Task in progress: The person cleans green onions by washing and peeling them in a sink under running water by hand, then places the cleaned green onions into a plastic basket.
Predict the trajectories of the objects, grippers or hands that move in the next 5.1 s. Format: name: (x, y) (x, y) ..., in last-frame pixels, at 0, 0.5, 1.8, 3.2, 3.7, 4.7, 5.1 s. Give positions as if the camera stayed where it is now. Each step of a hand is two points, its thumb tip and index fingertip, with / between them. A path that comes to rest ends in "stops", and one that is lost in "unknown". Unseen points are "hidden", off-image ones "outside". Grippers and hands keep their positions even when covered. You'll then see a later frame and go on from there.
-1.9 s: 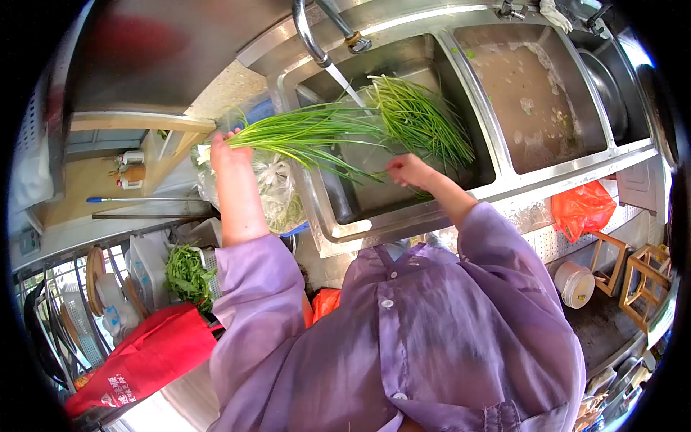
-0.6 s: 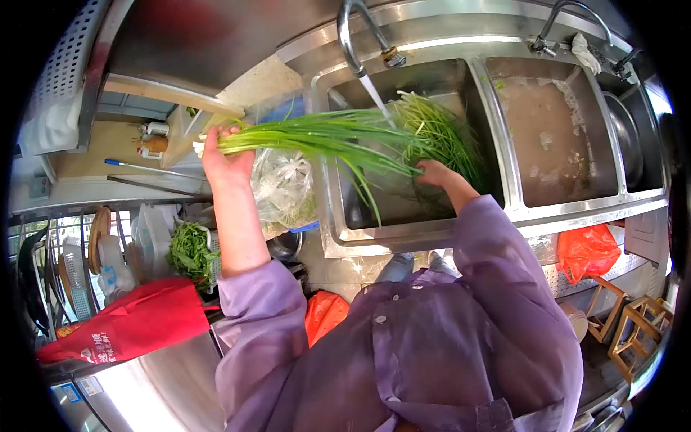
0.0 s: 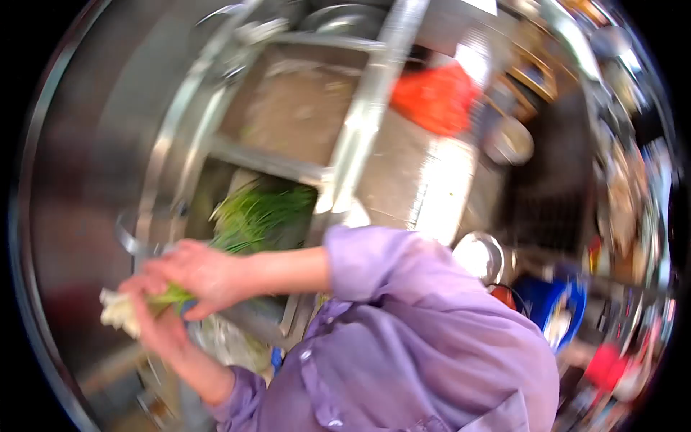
thick bunch of green onions: (173, 294) (460, 358) (497, 285) (514, 267) hidden hidden hidden
thin bunch of green onions: hidden hidden hidden hidden hidden (271, 255) (291, 259)
left hand: (132, 296)/(138, 293) (463, 379)/(460, 370) (435, 305)/(432, 302) (470, 301)/(470, 293) (340, 397)/(341, 388) (267, 264)/(271, 264) (270, 265)/(272, 268)
right hand: (193, 313)/(150, 268) (412, 320)/(431, 312) (495, 292)/(495, 291) (458, 171)/(458, 167) (250, 151)/(246, 148) (271, 241)/(273, 237) (265, 252)/(266, 245)

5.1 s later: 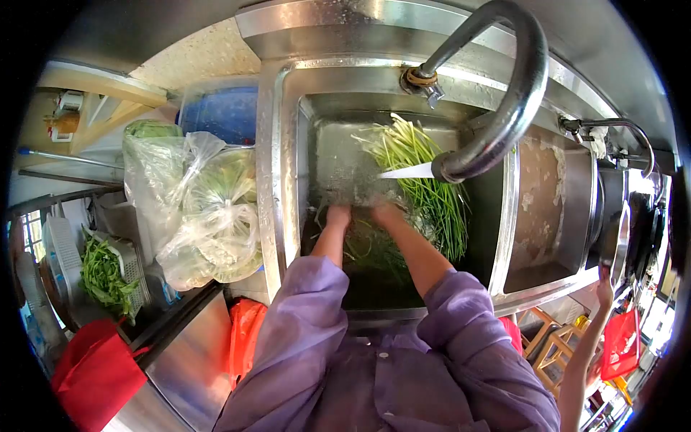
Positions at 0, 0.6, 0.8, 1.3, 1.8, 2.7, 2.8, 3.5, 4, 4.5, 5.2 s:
thin bunch of green onions: (365, 235) (375, 217) (368, 221) (381, 224) (408, 233) (371, 167) (358, 163) (239, 195) (261, 234) (372, 214) (391, 229)
left hand: (341, 202)/(336, 201) (371, 195)/(368, 178) (368, 192)/(363, 189) (375, 180)/(377, 168) (422, 183)/(427, 181) (328, 83)/(348, 91) (292, 63)/(316, 70) (174, 135)/(207, 129) (244, 191)/(264, 188) (401, 162)/(397, 161) (399, 192)/(403, 193)
right hand: (367, 205)/(373, 199) (381, 203)/(380, 203) (371, 207)/(373, 203) (391, 206)/(392, 201) (399, 170)/(395, 173) (374, 190)/(370, 184) (381, 197)/(370, 203) (393, 203)/(395, 203) (389, 195)/(390, 191) (423, 181)/(419, 170) (406, 181)/(403, 169)

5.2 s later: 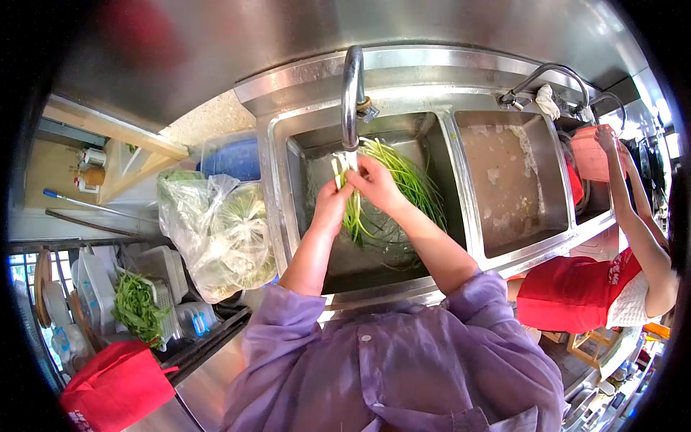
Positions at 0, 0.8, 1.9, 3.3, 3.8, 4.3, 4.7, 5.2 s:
thin bunch of green onions: (352, 205) (361, 190) (371, 185) (301, 247) (292, 260) (285, 248) (357, 188) (316, 160)
peach plastic basket: (594, 153) (594, 153) (594, 153) (480, 122) (458, 107) (465, 114) stops
left hand: (351, 179)/(356, 180) (366, 159)/(371, 161) (363, 143)/(366, 137) (285, 224)/(295, 225) (275, 238)/(283, 238) (270, 223)/(280, 225) (350, 160)/(358, 161) (249, 114)/(263, 114)
right hand: (352, 169)/(351, 164) (388, 150)/(389, 152) (343, 142)/(344, 140) (460, 176)/(473, 167) (429, 143)/(432, 142) (371, 188)/(377, 190) (374, 162)/(366, 164) (353, 161)/(337, 187)

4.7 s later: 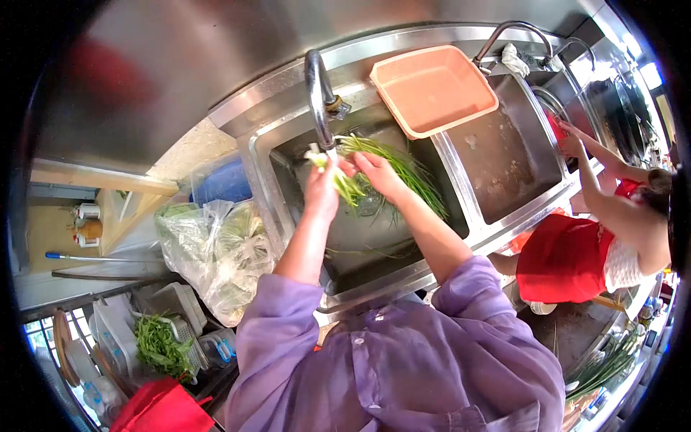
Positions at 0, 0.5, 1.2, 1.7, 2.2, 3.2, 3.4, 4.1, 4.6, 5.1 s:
thin bunch of green onions: (343, 184) (302, 166) (277, 161) (254, 165) (247, 196) (322, 190) (297, 187) (272, 200) (324, 174) (383, 157)
left hand: (331, 159)/(339, 158) (227, 137)/(240, 134) (174, 139)/(187, 133) (147, 148)/(159, 141) (160, 178)/(173, 177) (233, 152)/(244, 151) unknown
right hand: (355, 156)/(348, 160) (334, 159)/(325, 187) (362, 170)/(351, 185) (354, 171)/(342, 178) (356, 175)/(349, 176) (358, 190)/(353, 189) (353, 182)/(347, 185) (377, 229)/(378, 217) (322, 192)/(317, 158) (387, 135)/(381, 140)

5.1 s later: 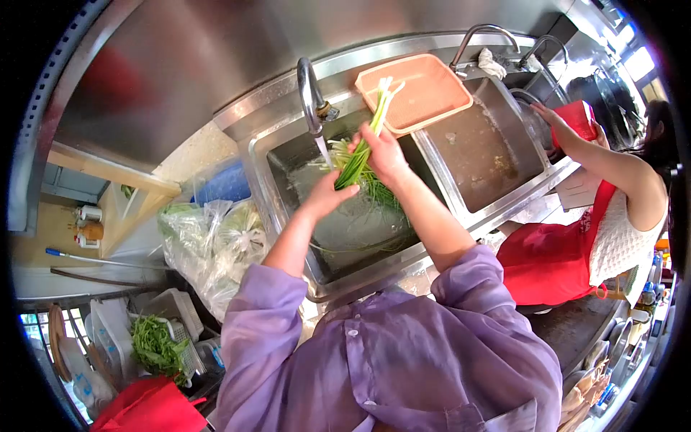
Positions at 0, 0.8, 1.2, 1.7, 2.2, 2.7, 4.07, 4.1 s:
thick bunch of green onions: hidden hidden hidden hidden hidden (515, 345) (438, 364) (439, 365)
thin bunch of green onions: (365, 146) (420, 109) (423, 83) (417, 87) (420, 93) (482, 121) hidden hidden
left hand: (358, 185)/(349, 170) (339, 222)/(341, 218) (342, 222)/(343, 220) (347, 229)/(349, 226) (352, 234)/(353, 231) (384, 232)/(383, 230) (396, 349)/(396, 347) (398, 351)/(398, 349)
right hand: (366, 125)/(361, 130) (424, 53)/(424, 58) (403, 98)/(401, 94) (397, 93)/(397, 93) (397, 103)/(395, 99) (414, 183)/(423, 176) (433, 352)/(434, 350) (433, 353)/(433, 351)

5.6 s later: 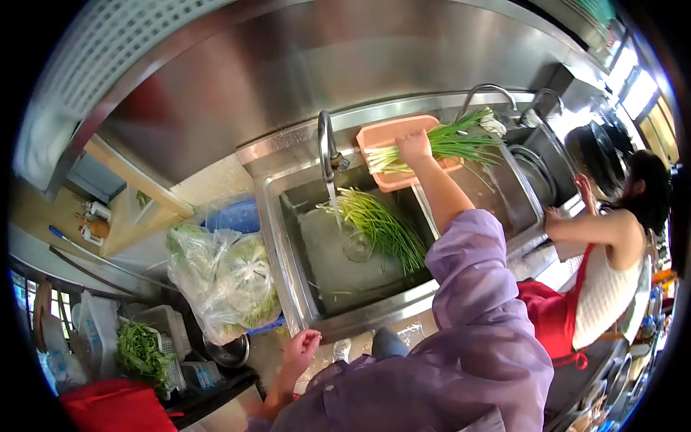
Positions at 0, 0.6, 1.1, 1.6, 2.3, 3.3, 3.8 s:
large bundle of green onions: (383, 225) (383, 225) (371, 228) (361, 260) (353, 263) (345, 265) (345, 265)
single green onion: hidden hidden hidden hidden hidden (313, 210) (288, 204)
left hand: (319, 339)/(320, 335) (351, 299)/(349, 296) (341, 261)/(340, 262) (340, 240)/(330, 250) (331, 252)/(325, 252) (280, 196)/(283, 197) (249, 188)/(252, 189)
right hand: (403, 146)/(403, 143) (402, 154)/(395, 139) (366, 235)/(373, 214) (351, 220)/(355, 212) (359, 236)/(365, 234) (386, 220)/(386, 218) (373, 225)/(376, 237)

